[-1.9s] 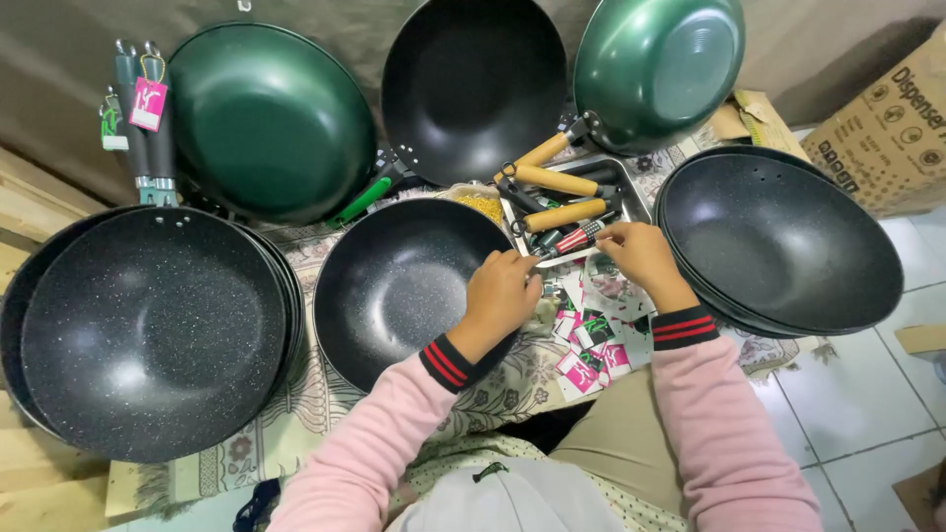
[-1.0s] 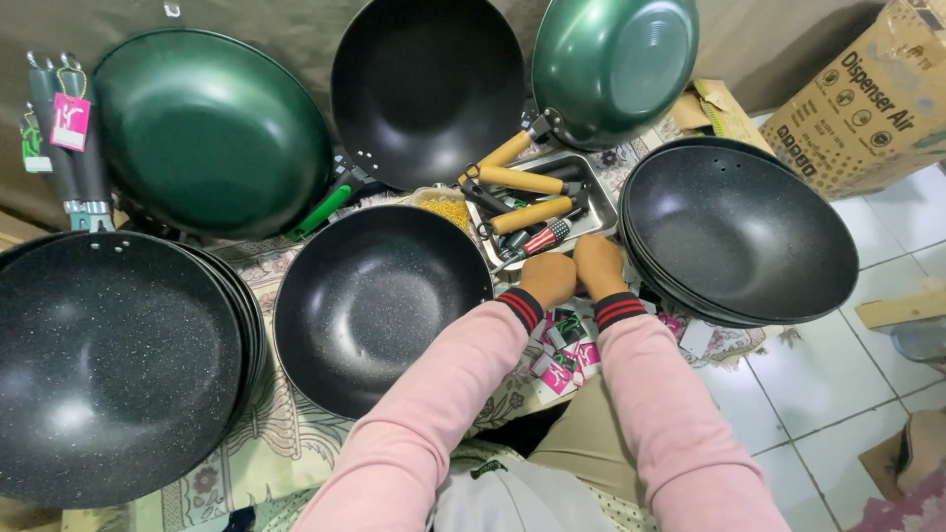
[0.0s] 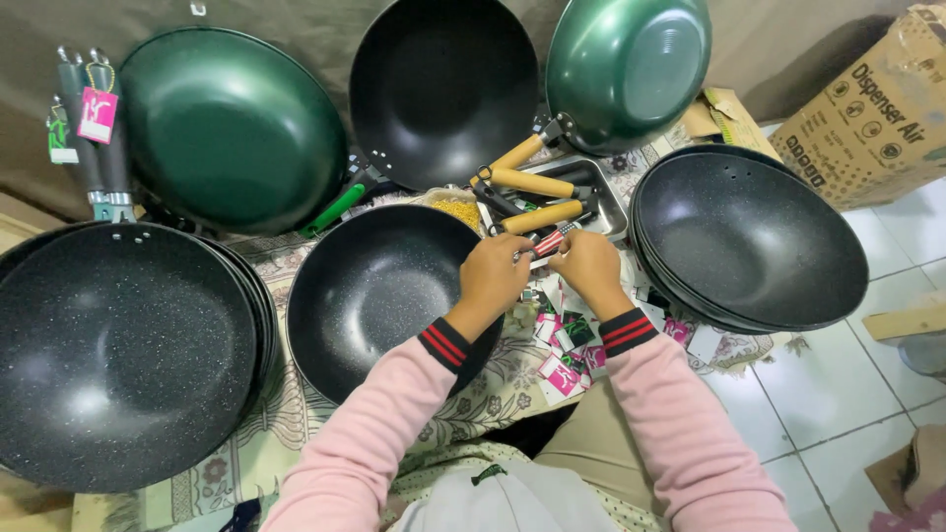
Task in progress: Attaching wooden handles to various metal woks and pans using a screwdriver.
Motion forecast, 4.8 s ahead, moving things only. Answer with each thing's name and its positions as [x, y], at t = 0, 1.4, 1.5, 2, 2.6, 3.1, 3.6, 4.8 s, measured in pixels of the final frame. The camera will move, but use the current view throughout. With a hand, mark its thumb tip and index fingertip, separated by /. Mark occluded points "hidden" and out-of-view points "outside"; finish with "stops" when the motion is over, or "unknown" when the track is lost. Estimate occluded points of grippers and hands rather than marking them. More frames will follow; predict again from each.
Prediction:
black speckled wok: [396, 307] [382, 292] stops
metal handle bracket: [529, 294] [472, 254] [472, 255] [473, 259] [474, 261] [473, 260] [475, 261] [479, 264]
left hand: [525, 256]/[531, 246] [457, 307]/[454, 281] [458, 310]/[454, 282] [459, 314]/[456, 287] stops
right hand: [558, 257]/[565, 255] [467, 289]/[468, 275] [467, 287]/[469, 274] [465, 289]/[465, 280] stops

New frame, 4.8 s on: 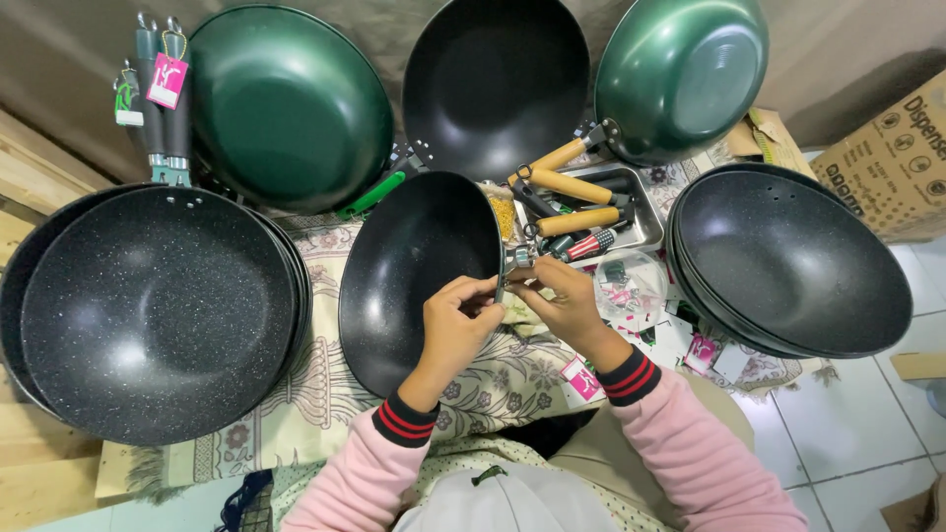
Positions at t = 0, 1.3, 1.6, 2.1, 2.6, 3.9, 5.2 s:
metal handle bracket: [520, 257] [516, 255] [518, 257] [519, 257] [508, 247] [518, 253] [541, 275]
left hand: [498, 308]/[499, 281] [493, 307]/[496, 280] [496, 308]/[499, 281] [495, 310]/[499, 282] [492, 300]/[489, 275] [496, 307]/[498, 277] [514, 323]/[515, 292]
right hand: [509, 284]/[509, 278] [508, 282]/[510, 276] [504, 288]/[511, 276] [505, 286]/[512, 276] [498, 292]/[505, 269] [506, 282]/[511, 273] [543, 249]/[536, 251]

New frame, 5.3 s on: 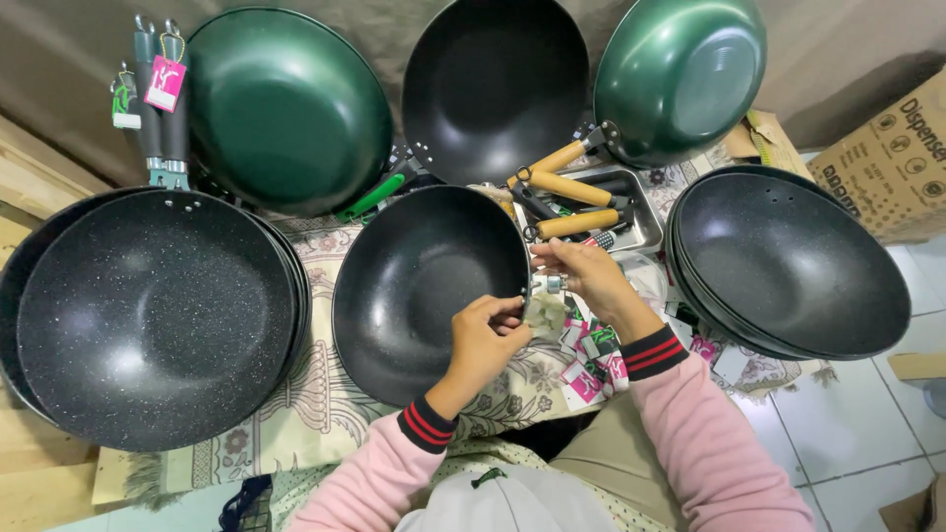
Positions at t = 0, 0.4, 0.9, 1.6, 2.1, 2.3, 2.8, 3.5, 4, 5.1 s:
clear plastic bag of fasteners: [640, 282] [640, 282] [632, 292] [621, 299] [622, 299] [621, 302] [644, 285] stops
left hand: [522, 330]/[521, 299] [535, 333]/[527, 310] [589, 289]/[595, 276] [609, 280]/[604, 283] [606, 282]/[603, 284] [604, 284]/[601, 287] [560, 244]/[562, 237] [524, 254]/[528, 261] [522, 278]/[520, 280] [528, 279]/[526, 282]
right hand: [551, 240]/[535, 247] [533, 278]/[533, 264] [621, 263]/[622, 252] [621, 266]/[619, 273] [626, 266]/[621, 273] [624, 267]/[619, 273] [577, 245]/[584, 241] [530, 259]/[532, 249] [542, 270]/[540, 274] [543, 273]/[542, 285]

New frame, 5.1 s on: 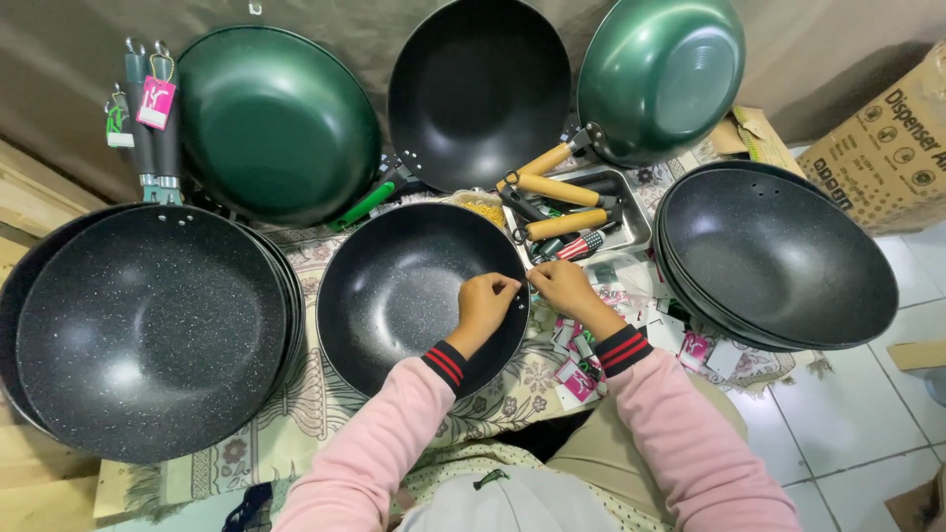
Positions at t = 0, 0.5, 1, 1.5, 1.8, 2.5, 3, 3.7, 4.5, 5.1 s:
metal handle bracket: hidden hidden hidden hidden hidden [542, 293] [538, 297] [522, 280] stops
clear plastic bag of fasteners: [619, 284] [620, 291] [608, 299] [606, 302] [606, 302] [620, 284] stops
left hand: [516, 282]/[515, 285] [556, 262]/[556, 258] [589, 278]/[587, 279] [589, 281]/[588, 283] [591, 281]/[589, 281] [533, 307]/[510, 279] [529, 326]/[514, 286] [508, 324]/[498, 268] stops
right hand: [531, 276]/[531, 287] [612, 255]/[613, 253] [605, 271]/[608, 273] [605, 274]/[603, 280] [602, 282]/[602, 283] [535, 267]/[544, 261] [526, 271]/[528, 263] [506, 276]/[509, 258] [503, 279]/[505, 265] [506, 282]/[509, 266]

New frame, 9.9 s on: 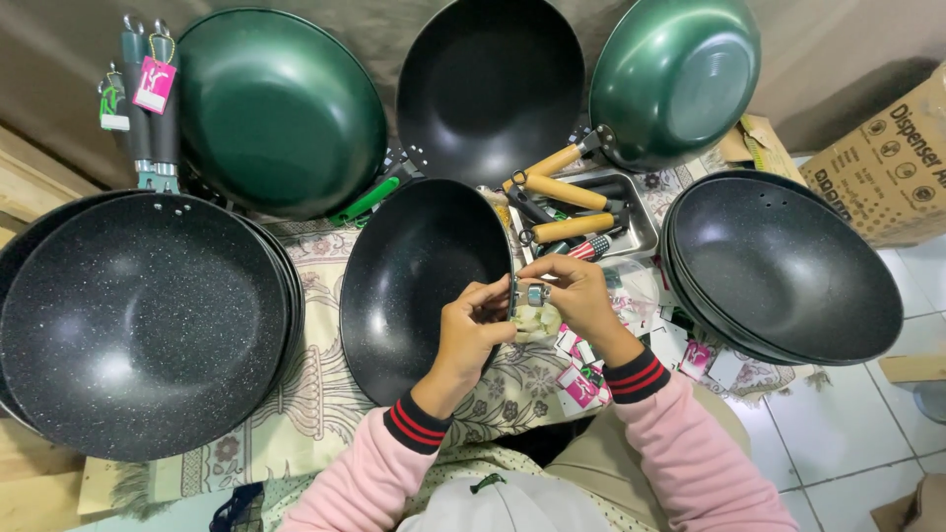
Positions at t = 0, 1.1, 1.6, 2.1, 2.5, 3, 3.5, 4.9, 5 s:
right hand: [517, 282]/[521, 272] [520, 277]/[519, 267] [513, 283]/[516, 270] [518, 278]/[520, 300] [517, 283]/[516, 271] [511, 286]/[514, 268] [513, 287]/[515, 276] stops

